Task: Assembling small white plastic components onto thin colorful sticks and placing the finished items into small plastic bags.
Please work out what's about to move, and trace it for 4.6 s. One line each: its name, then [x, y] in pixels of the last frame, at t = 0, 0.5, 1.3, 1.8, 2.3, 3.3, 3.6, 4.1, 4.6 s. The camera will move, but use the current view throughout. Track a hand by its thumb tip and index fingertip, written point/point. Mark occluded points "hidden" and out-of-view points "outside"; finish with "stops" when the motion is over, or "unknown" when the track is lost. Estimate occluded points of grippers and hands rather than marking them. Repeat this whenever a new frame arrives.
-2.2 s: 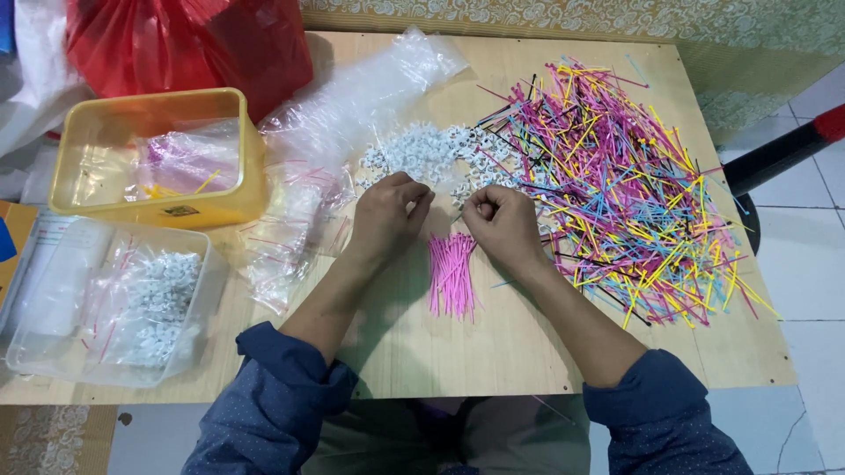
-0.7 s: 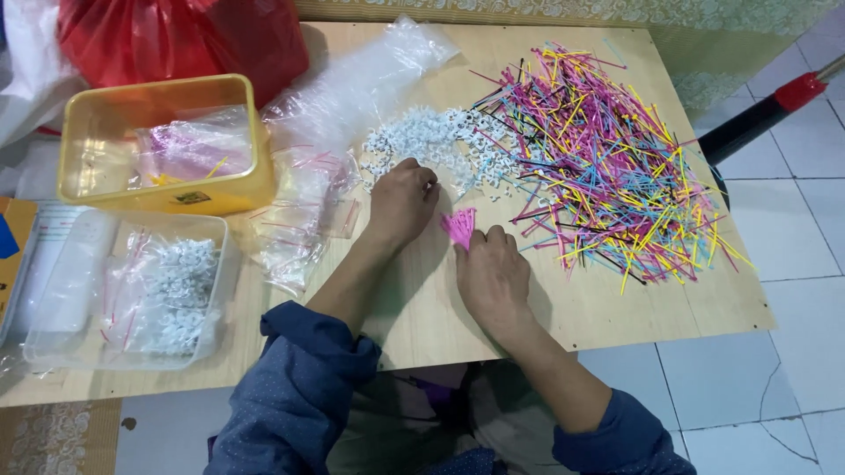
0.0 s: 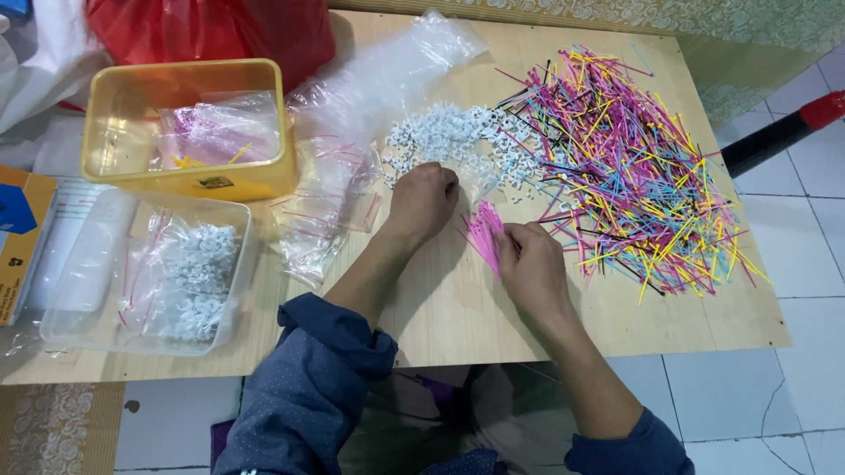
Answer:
bunch of pink sticks: [486, 237] [482, 229] [485, 226] [485, 209] [482, 199] stops
left hand: [448, 188]/[454, 188] [453, 186]/[458, 186] [468, 188]/[477, 183] [469, 190]/[477, 185] [467, 186]/[474, 180] [466, 185]/[474, 179] [473, 188]/[480, 182] [465, 184]/[473, 178] [464, 183]/[470, 177]
right hand: [499, 234]/[497, 235] [491, 212]/[490, 214] [491, 200]/[490, 206] [473, 221]/[491, 200] [488, 221]/[500, 208] [518, 227]/[518, 228] [500, 200]/[501, 204] [496, 251]/[499, 247] [497, 248]/[496, 245]

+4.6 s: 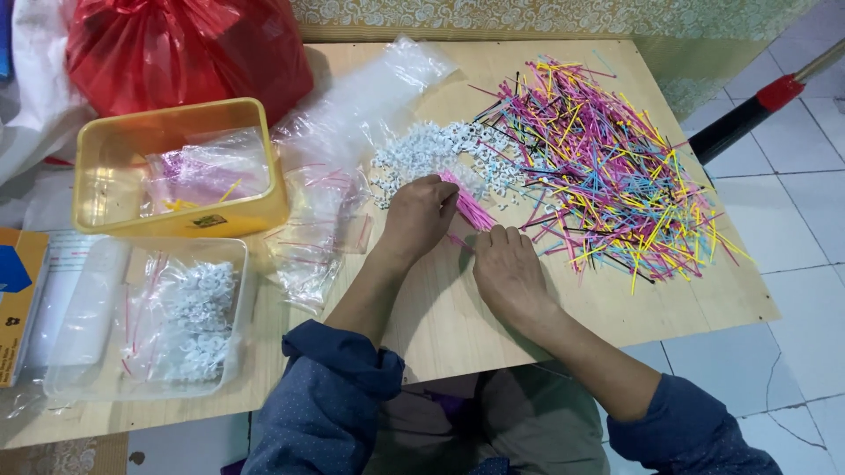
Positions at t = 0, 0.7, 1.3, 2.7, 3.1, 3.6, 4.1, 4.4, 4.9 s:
right hand: [489, 258]/[488, 255] [502, 222]/[500, 220] [479, 204]/[478, 209] [474, 199]/[474, 202] [490, 276]/[491, 264] [490, 253]/[493, 248] [469, 217]/[472, 215] [480, 261]/[487, 247] [442, 367]/[480, 283]

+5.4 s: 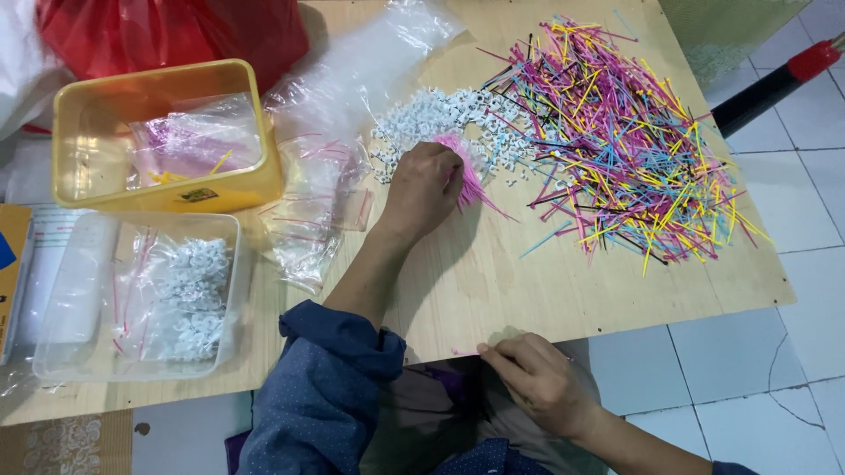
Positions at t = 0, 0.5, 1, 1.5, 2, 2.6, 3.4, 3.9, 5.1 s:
small clear plastic bag: [463, 153] [468, 155] [471, 160] [484, 78] [506, 143] [492, 201] [470, 211] [479, 205] [478, 207]
bunch of pink sticks: [466, 174] [468, 172] [472, 167] [449, 141] [486, 216] [473, 176] [450, 184] stops
single pink stick: hidden hidden hidden hidden [477, 283] [499, 286] [529, 290] [542, 270] hidden
left hand: [456, 166]/[456, 177] [458, 171]/[463, 165] [455, 144]/[457, 141] outside/[491, 14] [473, 40]/[470, 64] [501, 227]/[498, 234] [487, 264]/[496, 258] [504, 265]/[511, 259] [513, 271]/[520, 263]
right hand: [497, 363]/[482, 345] [476, 194]/[481, 187] [483, 155]/[479, 149] [560, 29]/[536, 25] [514, 268]/[519, 233] [526, 362]/[506, 355] [533, 284]/[561, 223] [520, 271]/[553, 263] [530, 291]/[511, 290]

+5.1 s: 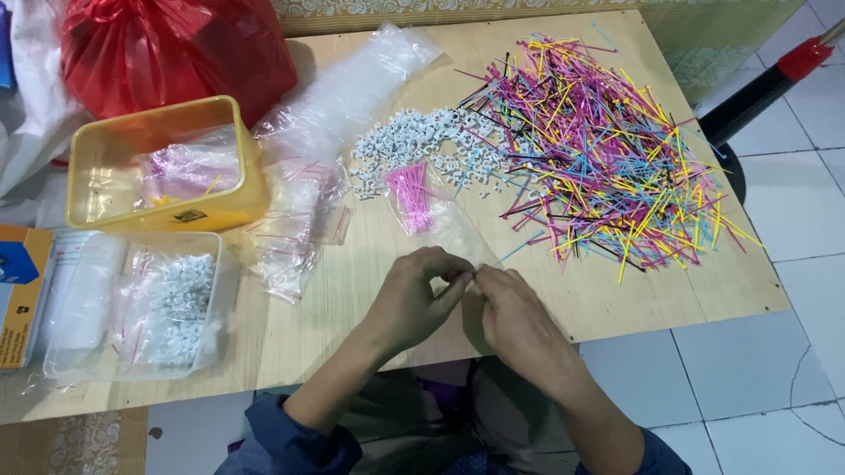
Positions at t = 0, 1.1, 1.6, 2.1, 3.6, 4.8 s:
small clear plastic bag: [433, 219] [456, 169] [449, 165] [444, 164] [453, 173] [467, 256]
bunch of pink sticks: [411, 197] hidden [435, 216] [435, 207] [439, 212] [457, 267]
left hand: [464, 278]/[473, 270] [452, 153]/[451, 116] [438, 174]/[425, 186] [420, 173]/[433, 153] [420, 191]/[431, 187] [442, 283]/[428, 248]
right hand: [488, 298]/[470, 297] [478, 153]/[466, 150] [453, 179]/[465, 117] [460, 141]/[465, 146] [452, 180]/[451, 174] [473, 277]/[498, 208]

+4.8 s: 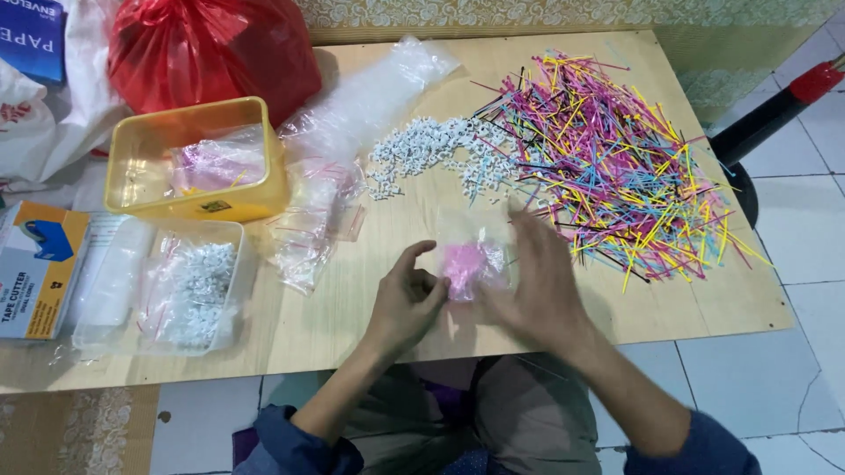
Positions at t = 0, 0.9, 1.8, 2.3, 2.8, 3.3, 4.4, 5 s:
small clear plastic bag: [473, 259] [264, 140] [211, 171] stops
bunch of pink sticks: [462, 269] [258, 135] [211, 169] stops
left hand: [447, 281]/[435, 249] [215, 147]/[194, 129] [438, 159]/[434, 145] [574, 299]/[560, 234] [599, 293]/[564, 245] [600, 271]/[583, 236] [578, 213]/[564, 206] [579, 213]/[566, 211]
right hand: [477, 277]/[504, 212] [299, 150]/[302, 132] [528, 135]/[522, 130] [584, 100]/[577, 103] [565, 60]/[559, 75] [592, 90]/[602, 110] [569, 140]/[594, 163] [550, 149]/[572, 138]

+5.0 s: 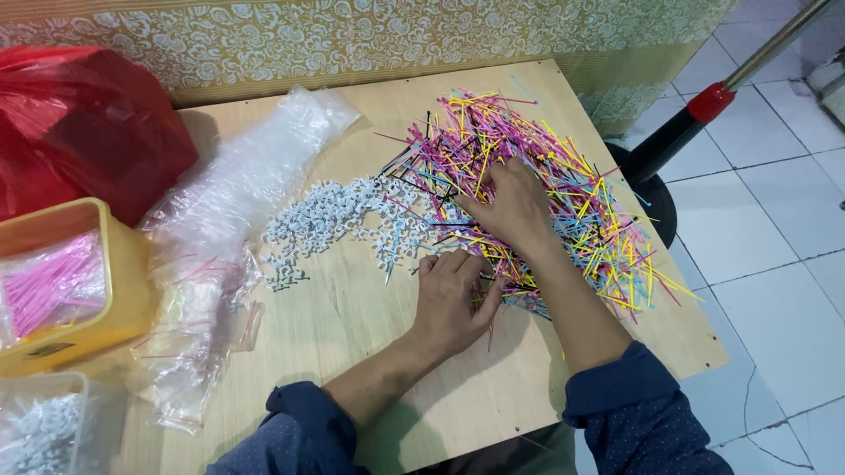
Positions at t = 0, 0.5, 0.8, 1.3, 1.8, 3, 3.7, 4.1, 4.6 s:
bunch of light blue sticks: hidden hidden hidden hidden hidden [518, 166] [511, 180] [482, 158] [470, 168]
left hand: [501, 281]/[488, 278] [498, 286]/[491, 283] [498, 282]/[489, 282] [496, 280]/[491, 278] [481, 266]/[477, 266] [491, 178]/[490, 157] [513, 175]/[511, 168] [466, 135]/[475, 135] [468, 179]/[485, 176]
right hand: [465, 202]/[487, 185] [498, 178]/[501, 185] [504, 178]/[506, 182] [554, 212]/[537, 200] [507, 201]/[532, 224] [514, 191]/[520, 184] [511, 202]/[512, 197] [522, 192]/[523, 186] [569, 221]/[566, 217]

